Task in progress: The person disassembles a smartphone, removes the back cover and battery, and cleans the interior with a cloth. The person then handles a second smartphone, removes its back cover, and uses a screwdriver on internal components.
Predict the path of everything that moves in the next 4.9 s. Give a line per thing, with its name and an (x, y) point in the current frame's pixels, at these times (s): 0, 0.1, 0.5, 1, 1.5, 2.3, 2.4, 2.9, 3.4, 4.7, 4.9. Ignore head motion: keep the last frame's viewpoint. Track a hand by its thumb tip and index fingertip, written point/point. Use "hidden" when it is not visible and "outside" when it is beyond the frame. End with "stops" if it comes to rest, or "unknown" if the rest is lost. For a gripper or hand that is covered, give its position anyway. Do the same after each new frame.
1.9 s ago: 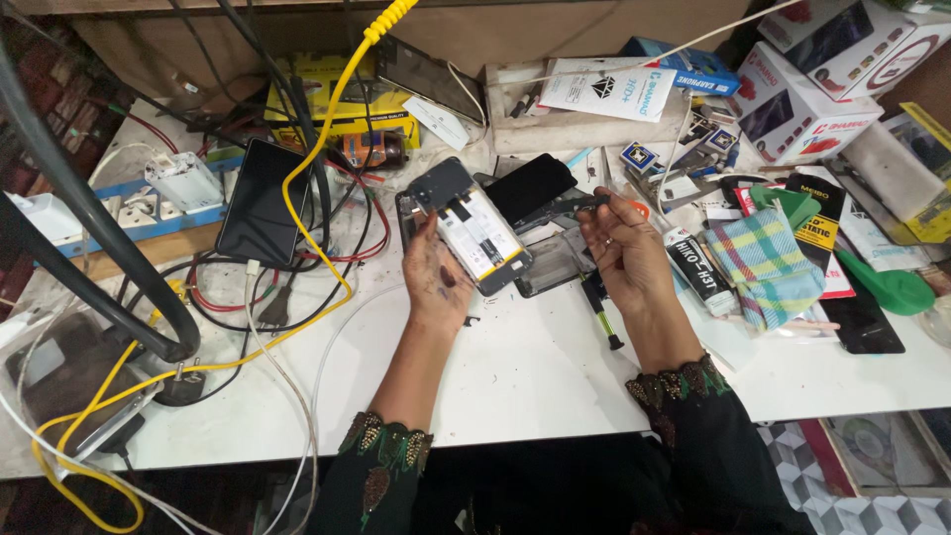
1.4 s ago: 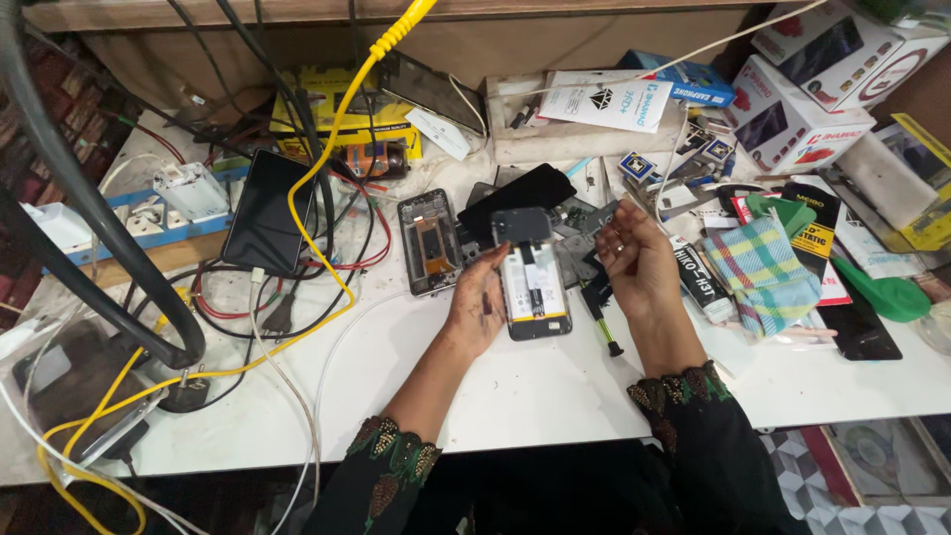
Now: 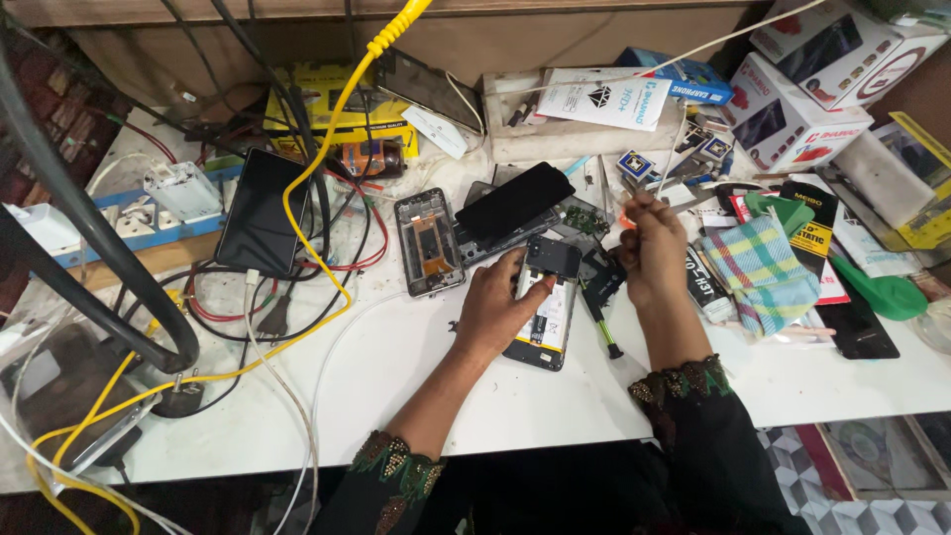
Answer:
opened smartphone with exposed battery: (544, 303) (543, 302) (543, 305) (546, 303) (563, 283) (540, 267) (524, 255) (484, 242) (483, 242) (556, 292) (553, 294)
silver phone mid-frame: (557, 267) (557, 267) (557, 267) (557, 267) (557, 267) (557, 267) (620, 262) (590, 266) (635, 256) (688, 202) (685, 201)
left hand: (554, 282)/(529, 252) (554, 284)/(525, 248) (535, 275)/(519, 248) (502, 249)/(486, 237) (585, 327)/(556, 261) (560, 292)/(504, 235) (544, 281)/(483, 226) (505, 270)/(442, 209) (504, 270)/(442, 209) (561, 325)/(527, 262) (557, 325)/(519, 266)
right hand: (635, 208)/(639, 198) (650, 205)/(651, 194) (663, 199)/(659, 193) (644, 208)/(642, 202) (599, 284)/(605, 258) (606, 268)/(624, 239) (587, 286)/(587, 246) (577, 292)/(564, 237) (603, 250)/(604, 236) (647, 202)/(649, 211) (648, 203)/(649, 210)

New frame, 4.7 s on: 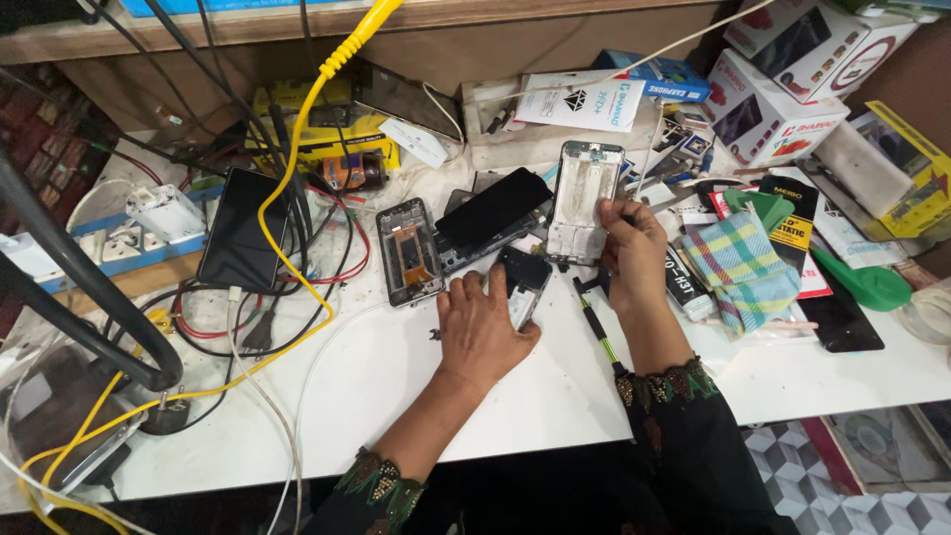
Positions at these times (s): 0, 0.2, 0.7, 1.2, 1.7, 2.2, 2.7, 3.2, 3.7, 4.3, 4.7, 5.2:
opened smartphone with exposed battery: (516, 294) (513, 296) (511, 295) (439, 319) stops
silver phone mid-frame: (584, 202) (585, 201) (569, 210) (518, 223) (479, 251) (491, 261) (495, 267) (492, 266) (490, 262) (489, 266) (488, 267) (466, 259)
metal blade tool with dark handle: hidden hidden hidden hidden hidden (573, 190) (560, 196) (571, 239) (544, 252) (535, 249) (537, 245) (563, 228)
left hand: (529, 327)/(493, 266) (525, 327)/(486, 271) (525, 322)/(496, 271) (480, 236)/(484, 234) (474, 245)/(480, 229) (486, 255)/(493, 236) (493, 262)/(500, 239) (493, 263)/(501, 238) (492, 266)/(501, 247) (493, 268)/(499, 243) (493, 267)/(500, 246) (460, 236)/(457, 212)
right hand: (607, 203)/(610, 211) (608, 204)/(610, 210) (589, 212)/(594, 219) (540, 222)/(546, 225) (551, 225)/(548, 209) (564, 216)/(566, 193) (565, 202)/(558, 187) (530, 234)/(568, 229) (508, 241)/(544, 248) (505, 242)/(537, 251) (511, 240)/(538, 246) (506, 249)/(543, 231)

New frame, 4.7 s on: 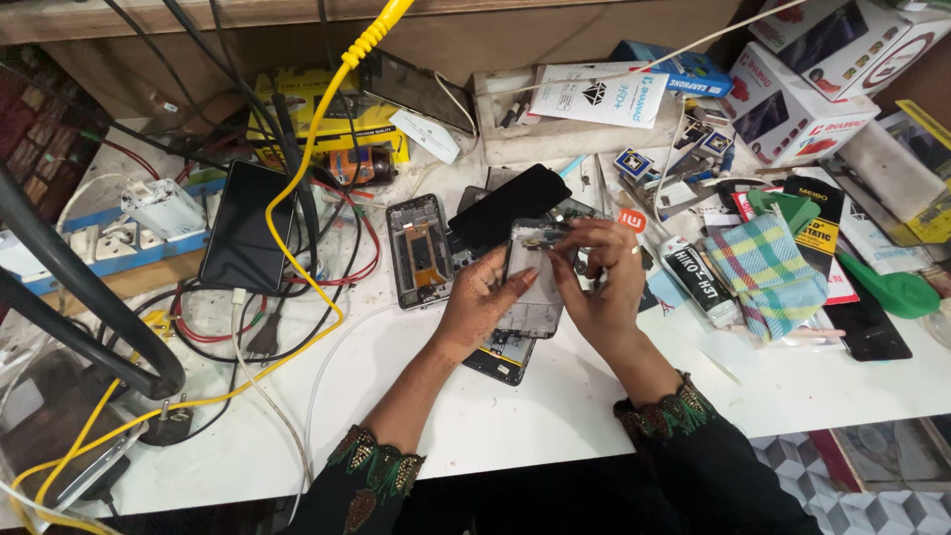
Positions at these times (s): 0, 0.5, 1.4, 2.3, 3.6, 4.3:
silver phone mid-frame: (532, 278) (508, 268) (509, 271) (510, 264) (536, 292) (537, 297)
metal blade tool with dark handle: (585, 256) (609, 237) (606, 242) (585, 264) hidden hidden
left hand: (532, 275)/(538, 253) (501, 244)/(496, 218) (516, 257)/(521, 266) (508, 253)/(515, 254) (540, 283)/(519, 214) (542, 288)/(524, 235)
right hand: (555, 250)/(589, 257) (547, 257)/(587, 239) (585, 232)/(575, 237) (541, 268)/(550, 243) (583, 242)/(587, 229) (565, 248)/(564, 237)

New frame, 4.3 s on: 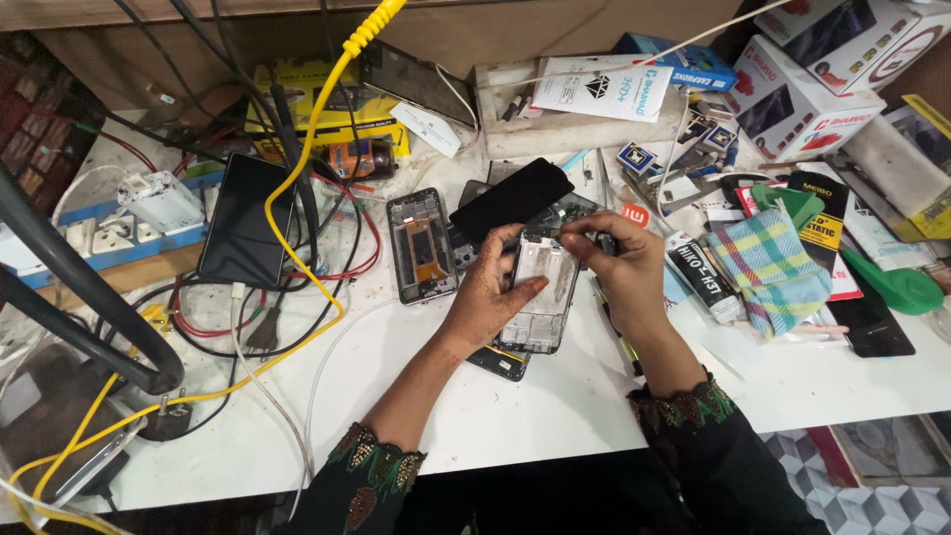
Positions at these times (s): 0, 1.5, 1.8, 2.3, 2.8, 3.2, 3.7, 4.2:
silver phone mid-frame: (539, 291) (538, 301) (538, 304) (537, 306) (533, 306) (531, 283) stops
metal blade tool with dark handle: hidden (576, 236) (577, 243) (584, 251) (566, 244) (590, 262) (597, 293) (593, 306)
left hand: (544, 282)/(526, 229) (524, 257)/(518, 249) (524, 255)/(520, 247) (526, 259)/(520, 249) (520, 257)/(518, 246) (518, 261)/(514, 246) (509, 272)/(512, 263) (509, 276)/(512, 275)
right hand: (567, 242)/(567, 231) (580, 233)/(577, 227) (570, 235)/(564, 244) (548, 255)/(551, 254) (568, 239)/(559, 249) (548, 262)/(552, 249) (539, 282)/(549, 251) (536, 287)/(548, 264)

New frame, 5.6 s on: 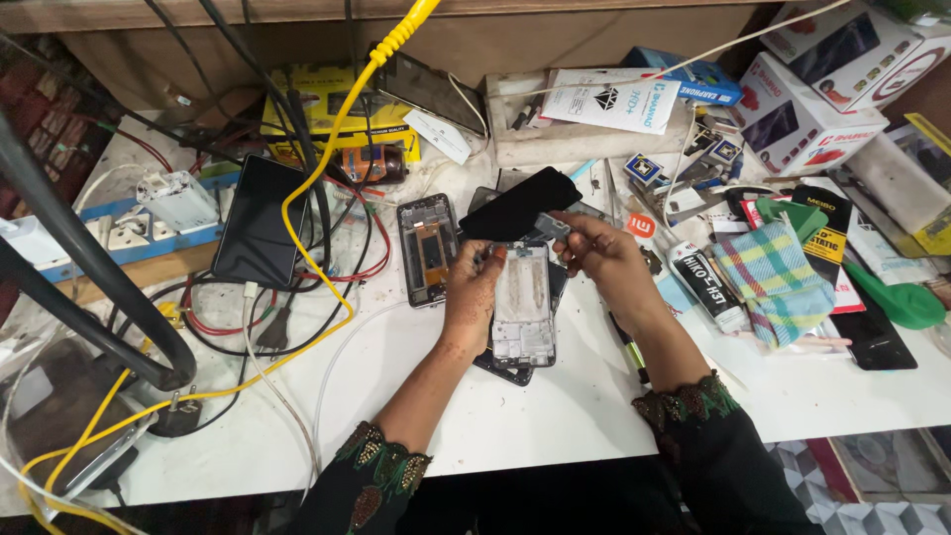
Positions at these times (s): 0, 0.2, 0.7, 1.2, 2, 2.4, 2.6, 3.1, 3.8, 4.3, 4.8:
silver phone mid-frame: (523, 305) (523, 304) (529, 311) (533, 316) (530, 313) (530, 312) (532, 311) (533, 264) (539, 262) (539, 268) (521, 251)
metal blade tool with dark handle: (559, 229) (553, 239) (541, 244) (541, 256) (564, 230) (544, 253) (544, 252) hidden hidden hidden hidden
left hand: (503, 250)/(502, 252) (504, 252)/(504, 253) (506, 251)/(513, 251) (499, 243)/(521, 249) (513, 256)/(522, 249) (515, 257)/(525, 248) (518, 252)/(523, 244) (521, 252)/(522, 234) (534, 262)/(536, 250) (542, 270)/(537, 259) (507, 247)/(507, 239)
right hand: (567, 243)/(555, 219) (562, 246)/(561, 238) (555, 255)/(550, 245) (549, 261)/(543, 250) (573, 233)/(555, 239) (557, 251)/(550, 261) (556, 249)/(550, 256) (564, 248)/(564, 236) (547, 266)/(557, 257) (554, 268)/(557, 262) (545, 263)/(550, 245)

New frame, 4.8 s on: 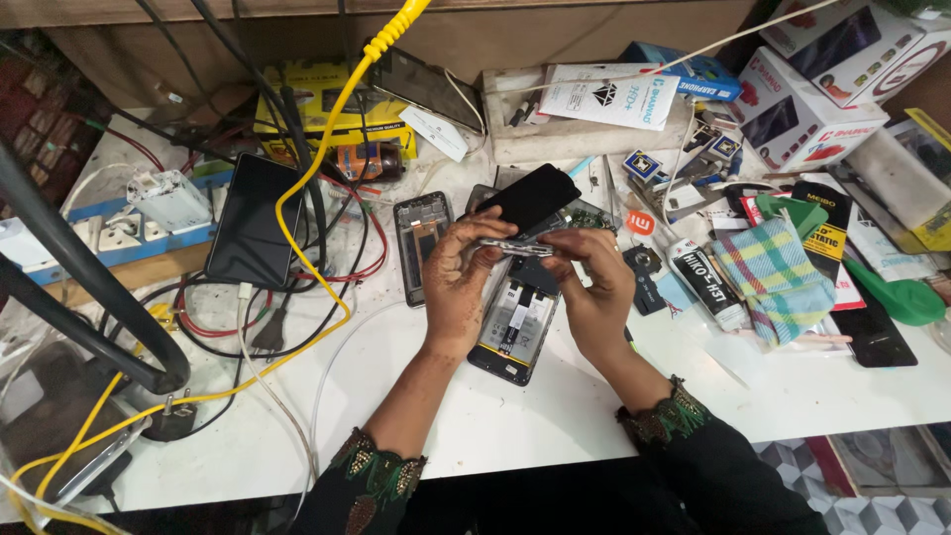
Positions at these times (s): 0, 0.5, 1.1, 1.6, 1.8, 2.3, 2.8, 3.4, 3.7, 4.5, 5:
silver phone mid-frame: (517, 248) (520, 251) (484, 233) (516, 226) (555, 235) (522, 206) (507, 207) (482, 238) (481, 240) (476, 248) (473, 250)
left hand: (503, 245)/(504, 237) (506, 249)/(506, 240) (433, 229)/(420, 219) (453, 223)/(446, 223) (514, 257)/(509, 234) (527, 263)/(515, 238) (519, 264)/(508, 238) (474, 221)/(444, 184) (480, 224)/(452, 197) (479, 228)/(455, 215) (476, 222)/(452, 211)
right hand: (541, 260)/(547, 242) (544, 257)/(550, 246) (520, 273)/(518, 251) (580, 239)/(587, 206) (624, 204)/(627, 199) (552, 255)/(552, 225) (524, 273)/(522, 246) (513, 289)/(509, 264) (512, 289)/(509, 267) (509, 284)/(514, 273) (505, 292)/(507, 275)

